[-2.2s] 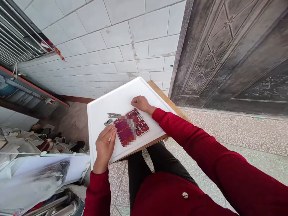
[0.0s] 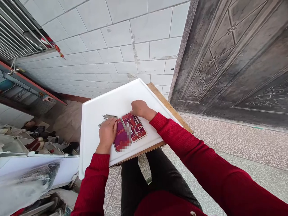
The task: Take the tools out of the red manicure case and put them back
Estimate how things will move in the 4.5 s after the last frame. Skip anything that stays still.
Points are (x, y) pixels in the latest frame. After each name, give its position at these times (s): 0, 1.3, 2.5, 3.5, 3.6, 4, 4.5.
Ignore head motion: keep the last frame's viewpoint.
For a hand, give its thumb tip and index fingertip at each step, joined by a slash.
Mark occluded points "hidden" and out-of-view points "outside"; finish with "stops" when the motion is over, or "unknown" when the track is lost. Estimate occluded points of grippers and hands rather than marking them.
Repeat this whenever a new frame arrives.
silver nail clipper: hidden (131, 128) (131, 128) (136, 119) (136, 113) (132, 109) (132, 110)
slim metal manicure tool: hidden (134, 115) (139, 109) (134, 112) hidden hidden hidden
right hand: (132, 112)/(132, 110) (133, 115)/(140, 115) (134, 103)/(138, 105) (140, 121)/(144, 122) (140, 114)/(143, 116) (135, 109)/(137, 110) (140, 132)/(141, 133)

